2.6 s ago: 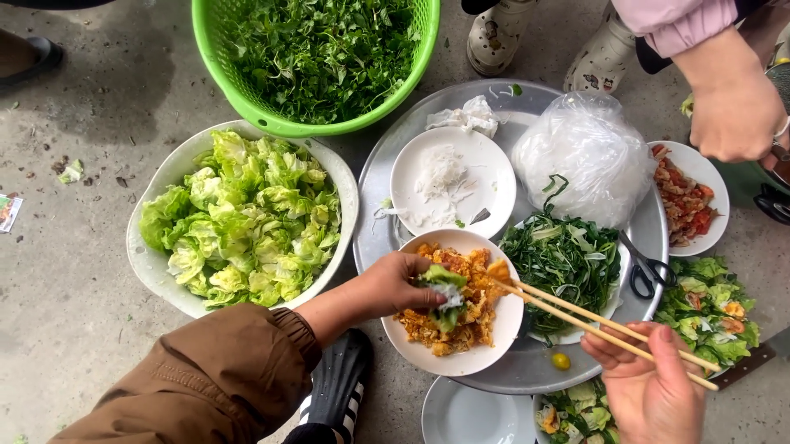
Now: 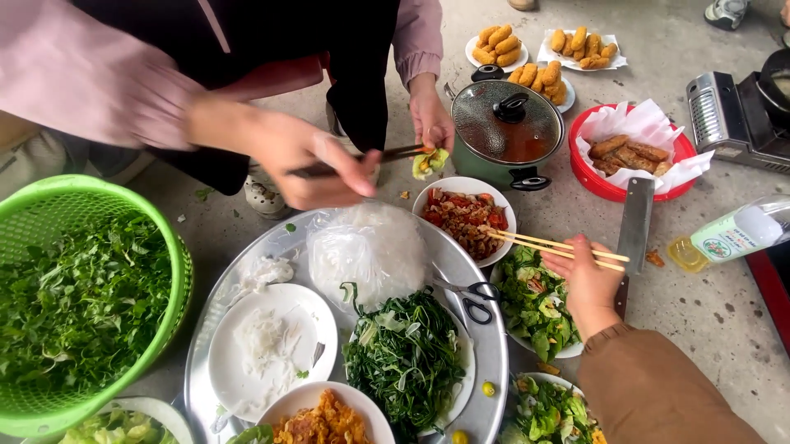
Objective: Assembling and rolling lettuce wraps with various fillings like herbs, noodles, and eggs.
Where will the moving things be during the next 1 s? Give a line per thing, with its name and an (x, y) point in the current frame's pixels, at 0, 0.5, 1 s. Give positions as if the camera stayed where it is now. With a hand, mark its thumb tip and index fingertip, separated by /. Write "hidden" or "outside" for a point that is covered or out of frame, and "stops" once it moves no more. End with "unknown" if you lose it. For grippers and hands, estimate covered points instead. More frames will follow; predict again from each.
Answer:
light wooden chopsticks: (558, 249) (491, 317) (403, 395)
morsel of stir-fried meat: hidden (406, 327) outside
right hand: (580, 237)/(566, 242) (554, 287)/(534, 303) (415, 358)/(404, 376)

